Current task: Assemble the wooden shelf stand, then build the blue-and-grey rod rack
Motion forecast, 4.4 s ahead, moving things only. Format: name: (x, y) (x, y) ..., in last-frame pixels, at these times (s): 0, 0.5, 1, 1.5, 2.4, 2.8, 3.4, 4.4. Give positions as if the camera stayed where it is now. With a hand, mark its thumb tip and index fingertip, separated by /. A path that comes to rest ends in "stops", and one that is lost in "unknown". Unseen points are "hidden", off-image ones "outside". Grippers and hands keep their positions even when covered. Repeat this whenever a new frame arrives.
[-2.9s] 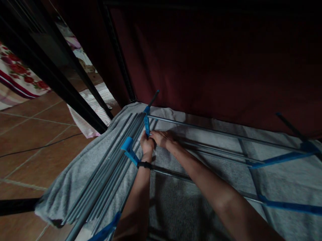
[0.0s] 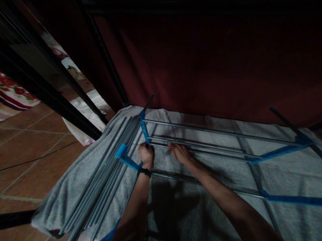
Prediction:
blue-and-grey rod rack frame: (200, 171) (201, 172) (200, 172) (201, 172) (200, 173) (201, 173) (193, 174) (193, 175)
right hand: (171, 149)/(168, 147) (170, 149)/(168, 146) (170, 149)/(168, 148) (170, 148)/(168, 147) (170, 149)/(168, 147) (170, 149)/(168, 147) (177, 151)/(177, 146) (183, 151)/(184, 150)

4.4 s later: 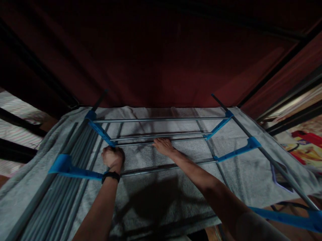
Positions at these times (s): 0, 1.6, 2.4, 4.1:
blue-and-grey rod rack frame: (166, 164) (165, 176) (171, 182) (171, 179)
left hand: (118, 148)/(114, 149) (119, 153)/(111, 144) (120, 193)/(125, 185) (76, 203)/(72, 206)
right hand: (153, 145)/(155, 144) (169, 141)/(166, 134) (168, 179)/(162, 169) (169, 179)/(162, 169)

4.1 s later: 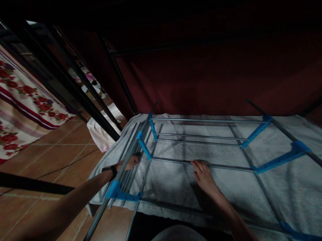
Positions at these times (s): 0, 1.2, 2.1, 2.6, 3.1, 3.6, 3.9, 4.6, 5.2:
grey metal rod: (129, 158) (118, 147) (145, 134) (183, 138) (196, 148) (200, 157) (196, 159) (192, 154) (194, 153)
left hand: (138, 164)/(137, 165) (124, 146)/(121, 149) (143, 137)/(145, 134) (181, 139)/(179, 140) (182, 146)/(185, 149) (186, 154)/(190, 151) (179, 159)/(184, 157) (181, 156)/(182, 153) (183, 155)/(184, 152)
right hand: (197, 172)/(191, 163) (197, 172)/(191, 162) (202, 169)/(198, 160) (230, 165)/(228, 160) (238, 165)/(239, 165) (239, 169)/(238, 170) (235, 167)/(233, 166) (231, 158)/(231, 160) (230, 153)/(232, 158)

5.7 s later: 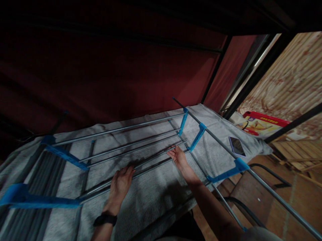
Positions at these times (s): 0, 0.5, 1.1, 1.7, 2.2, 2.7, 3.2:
grey metal rod: (142, 164) (142, 164) (142, 162) (141, 159) (139, 154) (139, 148) (139, 146)
right hand: (175, 146)/(175, 149) (176, 146)/(174, 148) (175, 144)/(175, 147) (175, 142)/(174, 145) (170, 133)/(170, 135) (170, 128)/(171, 130) (171, 126)/(171, 128)

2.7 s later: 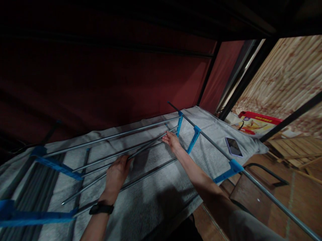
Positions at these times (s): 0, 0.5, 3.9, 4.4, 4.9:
grey metal rod: (135, 155) (135, 153) (124, 150) (124, 150) (122, 144)
left hand: (131, 160)/(129, 157) (131, 158)/(130, 156) (151, 140)/(156, 136) (162, 134)/(163, 134) (161, 132)/(163, 132)
right hand: (166, 132)/(167, 134) (167, 130)/(167, 132) (178, 130)/(178, 121) stops

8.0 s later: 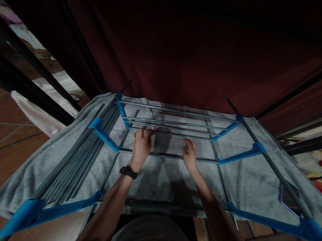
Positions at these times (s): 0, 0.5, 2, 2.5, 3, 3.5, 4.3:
left hand: (149, 137)/(152, 130) (129, 123)/(122, 118) (128, 119)/(127, 115) (129, 118)/(128, 115) stops
right hand: (185, 149)/(183, 139) (157, 133)/(148, 125) (126, 117)/(124, 115) (126, 116)/(127, 116) (127, 115)/(129, 116) (126, 116)/(129, 116) (192, 135)/(190, 129)

